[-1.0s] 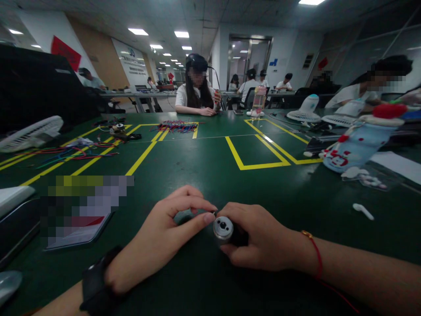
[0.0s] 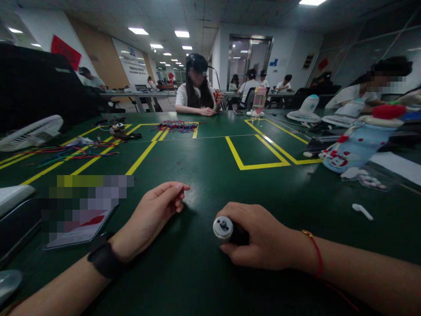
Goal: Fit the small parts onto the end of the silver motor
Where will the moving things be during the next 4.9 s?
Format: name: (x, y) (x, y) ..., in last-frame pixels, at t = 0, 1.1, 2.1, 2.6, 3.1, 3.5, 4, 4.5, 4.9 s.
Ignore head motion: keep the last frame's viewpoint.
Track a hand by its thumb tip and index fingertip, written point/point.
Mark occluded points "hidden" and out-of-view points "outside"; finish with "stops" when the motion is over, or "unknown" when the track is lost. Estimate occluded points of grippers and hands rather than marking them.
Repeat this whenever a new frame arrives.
small metal nut: (223, 225) (212, 222) (207, 239) (207, 239) (224, 221) stops
left hand: (185, 186)/(190, 189) (210, 219)/(215, 223) (187, 188)/(188, 192) (201, 242)/(207, 224) (218, 223)/(229, 223) (223, 226)/(233, 223) (181, 183)/(186, 184) (188, 190)/(192, 190) (221, 222)/(226, 225)

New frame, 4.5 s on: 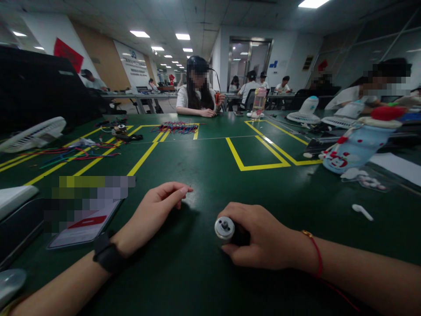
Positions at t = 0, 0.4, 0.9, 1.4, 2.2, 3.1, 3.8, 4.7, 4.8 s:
small metal nut: (224, 226) (224, 222) (205, 238) (205, 240) (205, 240) (224, 222) (224, 224) (221, 216) (220, 216)
left hand: (190, 191)/(194, 191) (223, 221)/(228, 225) (206, 239)/(208, 240) (178, 182)/(183, 183) (207, 251)/(211, 239) (219, 222)/(234, 216) (180, 182)/(185, 185) (218, 213)/(222, 222) (219, 215)/(226, 219)

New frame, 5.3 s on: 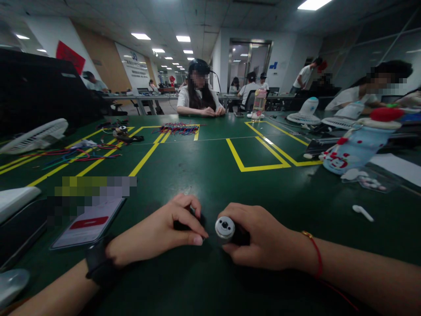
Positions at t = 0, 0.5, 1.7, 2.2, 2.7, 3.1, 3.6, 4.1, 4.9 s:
small metal nut: (203, 239) (204, 242) (207, 233) (224, 220) (223, 223) (222, 225) (223, 225) (223, 225) (205, 239)
left hand: (204, 240)/(209, 239) (195, 201)/(202, 202) (208, 237)/(208, 236) (225, 222)/(231, 217) (215, 227)/(230, 219) (215, 226)/(228, 214) (184, 188)/(187, 184) (176, 183)/(180, 181) (205, 243)/(211, 240)

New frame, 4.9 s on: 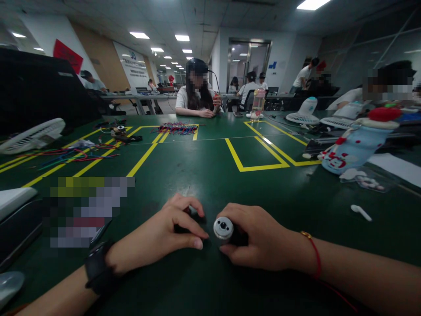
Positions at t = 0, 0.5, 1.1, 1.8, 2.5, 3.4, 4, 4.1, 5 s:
small metal nut: (203, 241) (202, 242) (202, 242) (215, 216) (221, 226) (221, 226) (214, 212) (206, 225) (202, 245)
left hand: (202, 244)/(208, 241) (191, 199)/(199, 200) (177, 186)/(182, 187) (211, 219)/(221, 215) (197, 199)/(204, 189) (194, 196)/(198, 199) (207, 212)/(216, 211) (205, 223)/(212, 226) (188, 209)/(199, 204)

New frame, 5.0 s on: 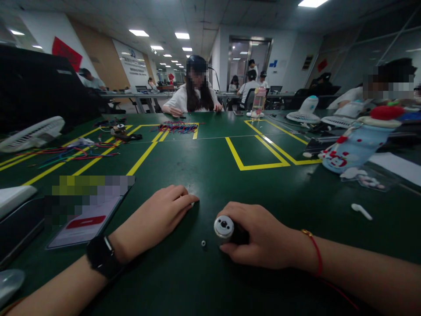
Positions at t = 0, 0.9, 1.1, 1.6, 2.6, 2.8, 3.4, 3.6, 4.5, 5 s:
small metal nut: (203, 243) (203, 243) (203, 243) (203, 243) (203, 243) (224, 223) (208, 240) (208, 241) (212, 239) (224, 221)
left hand: (189, 207)/(200, 202) (203, 241)/(200, 245) (205, 240)/(209, 240) (217, 227)/(229, 223) (206, 208)/(211, 201) (221, 223)/(229, 223) (207, 241)/(213, 241) (205, 223)/(211, 223) (210, 240)/(214, 238) (223, 222)/(233, 218)

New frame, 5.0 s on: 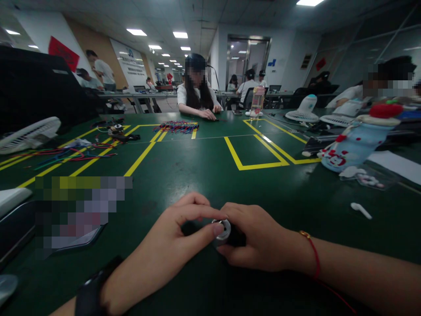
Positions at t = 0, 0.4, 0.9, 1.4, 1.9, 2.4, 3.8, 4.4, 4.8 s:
small metal nut: (222, 222) (221, 226) (221, 226) (221, 226) (209, 234) (207, 244) (221, 221) (224, 224) (221, 226)
left hand: (221, 224)/(231, 220) (210, 214)/(218, 202) (192, 195)/(195, 197) (212, 221)/(223, 215) (203, 230)/(211, 234) (194, 205)/(198, 207) (214, 221)/(225, 222) (218, 228)/(231, 227) (193, 197)/(196, 199)

